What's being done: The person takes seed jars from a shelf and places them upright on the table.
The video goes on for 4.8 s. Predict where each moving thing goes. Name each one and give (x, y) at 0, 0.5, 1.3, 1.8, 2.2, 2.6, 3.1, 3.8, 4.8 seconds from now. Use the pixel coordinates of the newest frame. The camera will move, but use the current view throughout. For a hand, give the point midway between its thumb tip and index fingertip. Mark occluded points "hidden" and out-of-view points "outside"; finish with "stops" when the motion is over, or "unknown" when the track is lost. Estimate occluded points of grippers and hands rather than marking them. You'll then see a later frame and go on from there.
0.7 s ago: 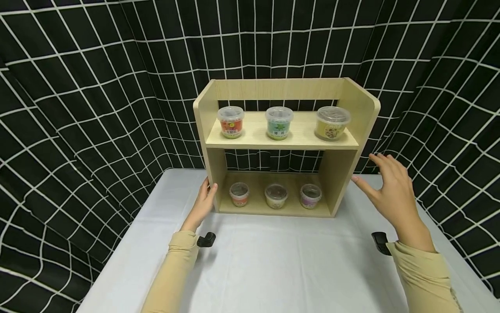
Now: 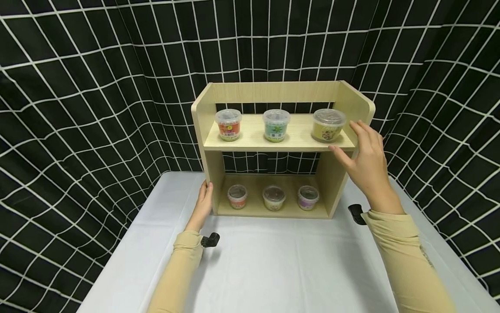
clear seed jar with yellow label: (328, 124) (328, 124) (326, 124) (326, 124) (326, 123) (327, 120) (302, 147) (265, 192) (235, 220)
right hand: (347, 135) (337, 123) (332, 117) (331, 120) (331, 120) (332, 119) (307, 149) (268, 193) (238, 220)

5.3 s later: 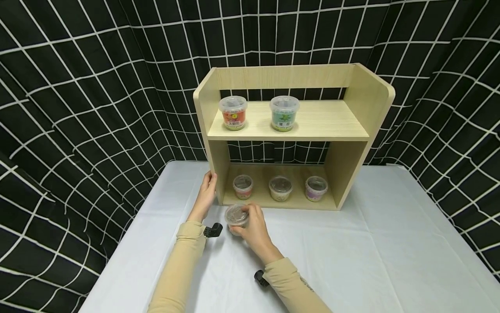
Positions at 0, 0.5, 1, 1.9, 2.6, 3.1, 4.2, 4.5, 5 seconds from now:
right hand: (242, 219) (242, 218) (242, 219) (244, 219) (273, 184) (293, 152) (304, 110) (300, 104) (294, 103)

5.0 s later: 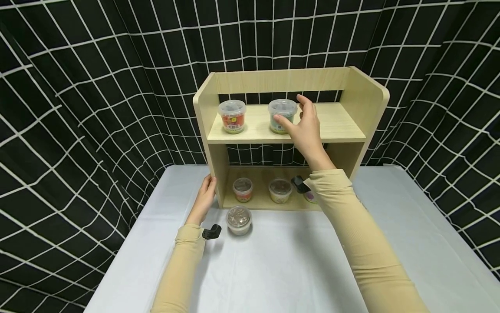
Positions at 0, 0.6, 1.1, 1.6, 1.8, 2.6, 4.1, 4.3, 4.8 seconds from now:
clear seed jar with teal-green label: (282, 116) (282, 116) (282, 116) (284, 113) (286, 114) (291, 160) (283, 216) (282, 220) (282, 223)
right hand: (292, 105) (289, 107) (289, 108) (293, 107) (295, 109) (301, 159) (291, 214) (290, 219) (290, 222)

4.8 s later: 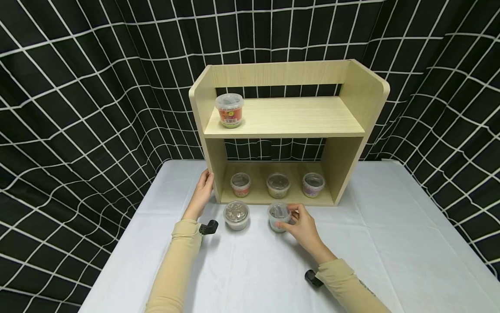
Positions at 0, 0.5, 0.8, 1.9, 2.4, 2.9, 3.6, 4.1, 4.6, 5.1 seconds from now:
right hand: (288, 216) (286, 217) (286, 218) (287, 156) (263, 111) (253, 104) (241, 100) (238, 99) stops

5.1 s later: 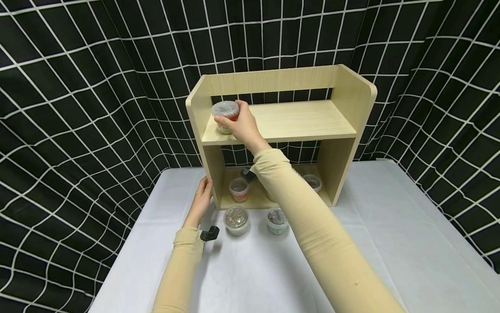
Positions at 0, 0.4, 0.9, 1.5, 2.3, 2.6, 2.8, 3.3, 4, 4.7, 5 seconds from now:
clear seed jar with red label: (226, 116) (231, 111) (235, 112) (244, 114) (264, 125) (270, 130) (273, 134) (281, 146) (294, 158) (300, 172) (303, 179)
right hand: (231, 108) (237, 102) (242, 101) (250, 106) (271, 116) (279, 122) (282, 126) (291, 139) (304, 152) (309, 167) (312, 174)

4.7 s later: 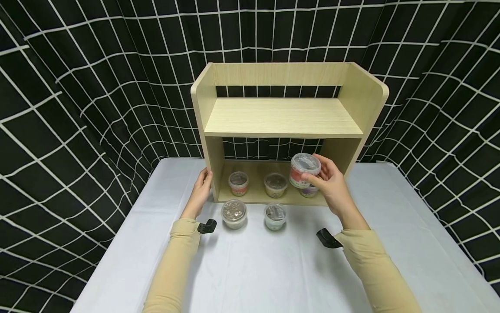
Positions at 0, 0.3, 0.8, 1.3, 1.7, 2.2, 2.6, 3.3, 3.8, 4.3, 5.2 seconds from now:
clear seed jar with red label: (304, 170) (306, 177) (308, 191) (311, 201) (312, 209) (312, 215) (311, 217) stops
right hand: (314, 166) (316, 173) (318, 187) (320, 198) (321, 205) (320, 212) (319, 215) (319, 218) (319, 218) (323, 217) (333, 179)

